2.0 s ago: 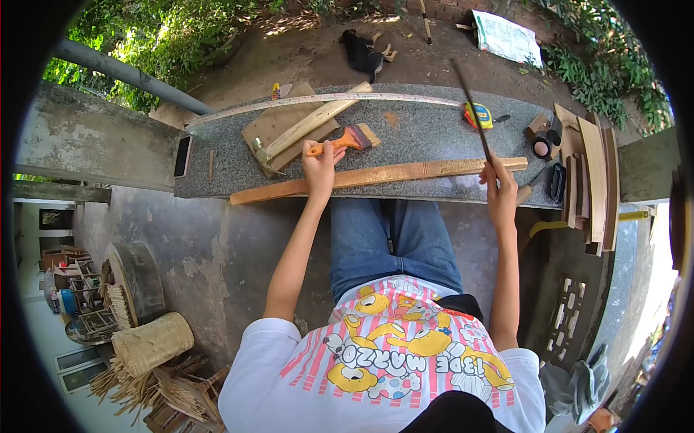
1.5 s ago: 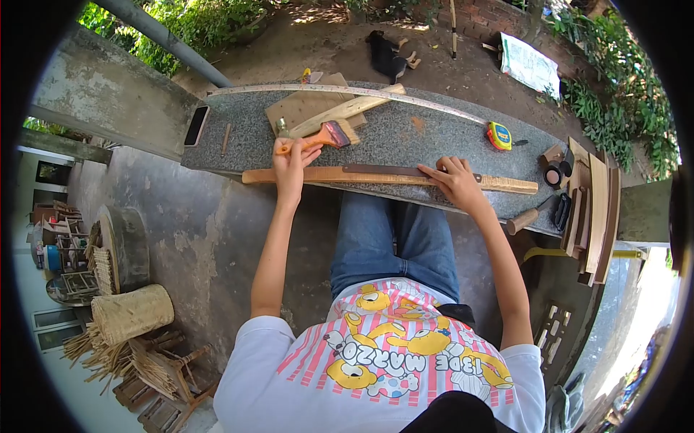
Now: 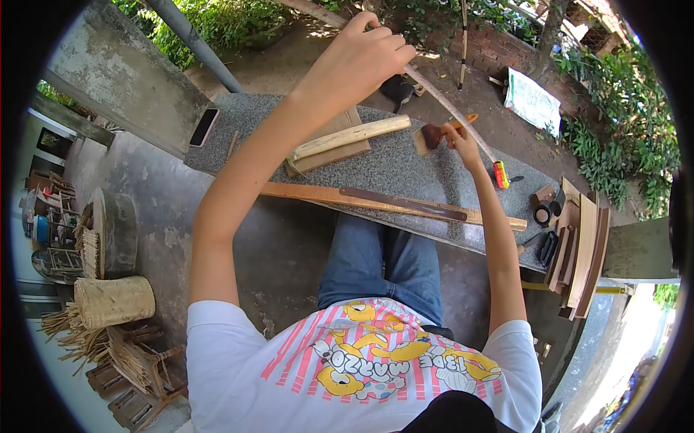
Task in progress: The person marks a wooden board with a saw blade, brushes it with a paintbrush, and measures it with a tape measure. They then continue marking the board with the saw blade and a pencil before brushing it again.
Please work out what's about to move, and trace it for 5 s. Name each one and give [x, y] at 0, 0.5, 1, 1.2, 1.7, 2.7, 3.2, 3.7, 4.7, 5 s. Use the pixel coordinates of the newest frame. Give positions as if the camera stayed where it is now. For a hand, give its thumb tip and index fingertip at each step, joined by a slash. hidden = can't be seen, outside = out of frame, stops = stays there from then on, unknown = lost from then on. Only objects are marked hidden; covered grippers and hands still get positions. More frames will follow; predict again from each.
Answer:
long wooden board: [390, 206] [390, 206] [390, 206] [390, 206] [390, 206] [390, 206] [390, 206] [390, 206] [404, 206] [403, 214]
dark hacksaw blade: [403, 204] [403, 204] [403, 204] [403, 204] [403, 204] [403, 204] [403, 204] [419, 205] [454, 223] [450, 209]
orange-handled paintbrush: [438, 133] [445, 137] [453, 119] [427, 145] [453, 114] [448, 231] [472, 206] [431, 168] stops
left hand: [404, 70]/[397, 59] [408, 66]/[406, 62] [405, 79]/[400, 68] [410, 76]/[404, 66] [434, 70]/[431, 64] [343, 116]/[338, 111] [389, 192]/[385, 172] [390, 200]/[386, 192] [424, 219]/[417, 202] [429, 220]/[422, 202]
right hand: [444, 125]/[442, 133] [450, 127]/[448, 134] [455, 111]/[450, 116] [440, 132]/[438, 138] [451, 108]/[452, 112] [448, 251]/[447, 241] [485, 208]/[478, 206] [453, 162]/[441, 170] [458, 268]/[461, 270] [451, 255]/[454, 257]

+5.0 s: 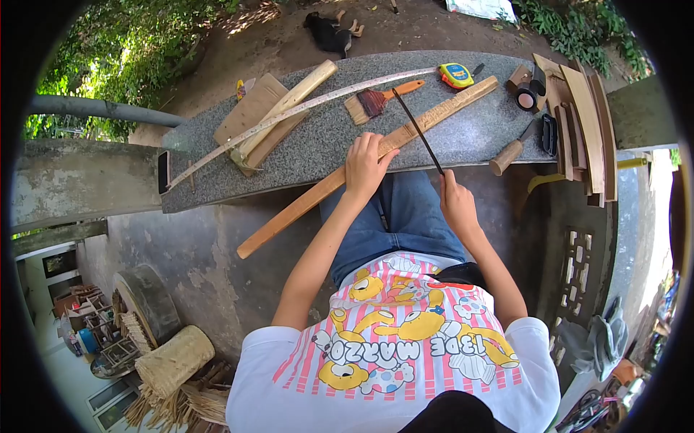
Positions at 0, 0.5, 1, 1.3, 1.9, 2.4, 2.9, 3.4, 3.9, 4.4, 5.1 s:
dark hacksaw blade: [419, 132] [416, 137] [414, 135] [417, 139] [421, 144] [429, 158] [424, 147] [406, 126] [422, 150] [419, 145] [423, 150]
right hand: [439, 181]/[444, 181] [438, 182]/[444, 184] [437, 182]/[442, 184] [442, 185]/[447, 187] [446, 190]/[451, 191] [453, 201]/[459, 204] [448, 191]/[454, 192] [433, 169]/[439, 172] [447, 194]/[452, 198] stops

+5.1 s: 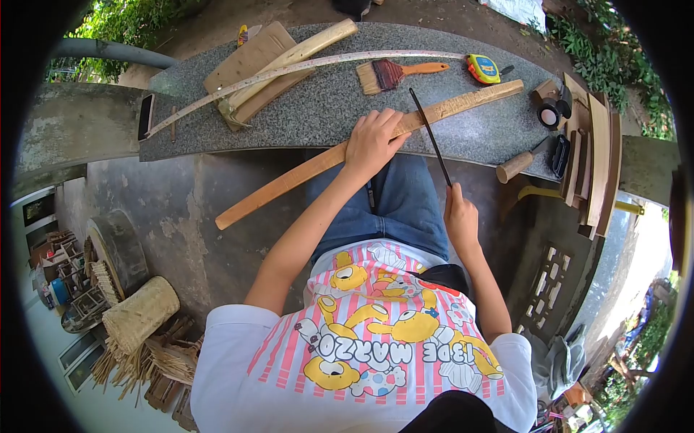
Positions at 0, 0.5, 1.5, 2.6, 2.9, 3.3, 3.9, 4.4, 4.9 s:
dark hacksaw blade: [432, 137] [434, 144] [432, 140] [425, 123] [428, 131] [419, 110] [431, 139] [432, 142] [427, 133]
right hand: [446, 189]/[451, 192] [446, 193]/[451, 196] [445, 190]/[450, 194] [440, 176]/[445, 180] [442, 182]/[447, 185] [437, 162]/[442, 166] [444, 189]/[449, 194] [442, 190]/[448, 194] [440, 186]/[445, 189]

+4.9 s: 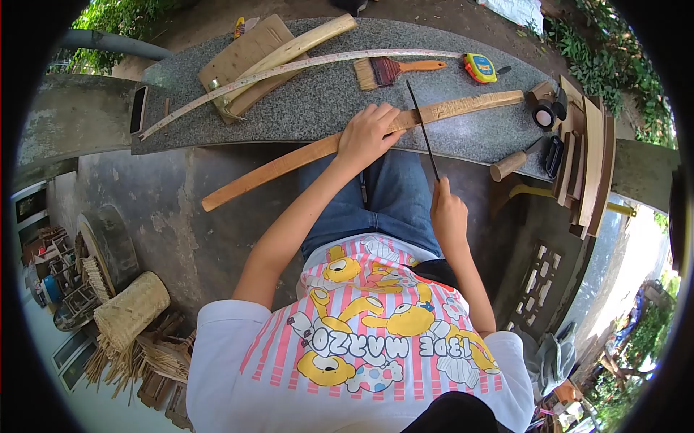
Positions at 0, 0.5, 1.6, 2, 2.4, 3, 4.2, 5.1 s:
long wooden board: [365, 132] [365, 131] [367, 131] [364, 131] [371, 129] [375, 114] [280, 138] [280, 160]
dark hacksaw blade: [423, 130] [419, 119] [428, 138] [424, 130] [437, 97] [499, 133] [370, 112] [370, 112]
left hand: [402, 133]/[397, 113] [402, 132]/[398, 113] [401, 131]/[397, 112] [401, 131]/[395, 111] [403, 133]/[398, 113] [383, 126]/[378, 102] [258, 187]/[244, 165] [266, 198]/[253, 175]
right hand: [435, 183]/[440, 186] [433, 176]/[437, 180] [438, 187]/[443, 192] [436, 183]/[441, 187] [442, 152]/[445, 162] [483, 184]/[476, 190] [425, 81]/[425, 67] [429, 84]/[436, 76]

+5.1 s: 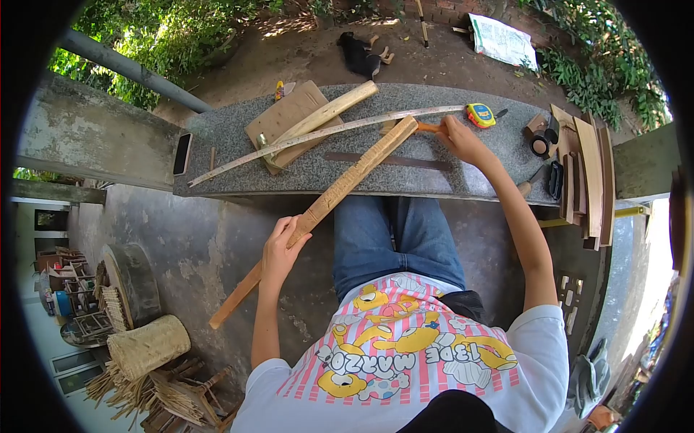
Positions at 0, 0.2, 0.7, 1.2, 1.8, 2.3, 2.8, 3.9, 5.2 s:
long wooden board: [323, 204] [330, 198] [371, 172] [377, 167] [370, 168] [366, 170] [368, 170] [369, 169] [363, 159]
orange-handled paintbrush: [421, 127] [460, 142] [547, 221] [501, 184] [444, 134] [432, 152] [424, 148] [429, 153] [497, 186]
left hand: [310, 236]/[299, 216] [317, 227]/[308, 206] [385, 183]/[383, 162] [398, 176]/[396, 157] [402, 176]/[394, 157] [400, 175]/[392, 157] [400, 174]/[392, 157] [398, 174]/[391, 157] [389, 163]/[376, 147]
right hand: [440, 135]/[445, 128] [479, 150]/[484, 142] [572, 227]/[571, 218] [531, 182]/[525, 176] [460, 121]/[461, 119] [448, 126]/[449, 125] [439, 129]/[441, 127] [459, 136]/[458, 133] [510, 182]/[510, 181]

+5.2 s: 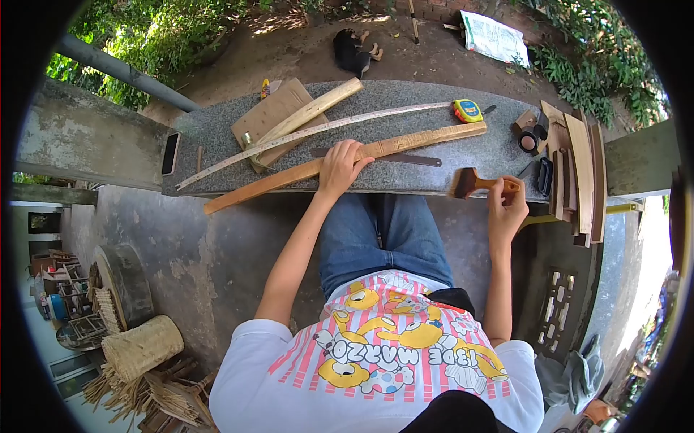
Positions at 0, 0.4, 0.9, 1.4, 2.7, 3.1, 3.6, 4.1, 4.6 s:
long wooden board: [347, 157] [350, 157] [352, 155] [353, 156] [359, 155] [356, 154] [353, 155] [347, 163] [343, 172]
orange-handled paintbrush: [479, 183] [467, 181] [490, 148] [508, 156] hidden [531, 240] [531, 240] [531, 240] [394, 139]
wooden-handled knife: [523, 173] [523, 173] [523, 173] [523, 173] [523, 173] [520, 182] [517, 168] [513, 161] [513, 161]
left hand: [373, 160]/[360, 145] [373, 159]/[360, 145] [373, 158]/[360, 146] [373, 159]/[360, 146] [373, 158]/[360, 145] [373, 158]/[360, 146] [372, 158]/[360, 146] [374, 168]/[363, 151] [377, 177]/[363, 162]
right hand: [496, 178]/[496, 178] [483, 186]/[484, 184] [501, 147]/[505, 149] [516, 152]/[519, 160] [527, 214]/[521, 219] [500, 195]/[505, 209] [517, 189]/[527, 187] [518, 176]/[504, 189] [432, 97]/[413, 124]

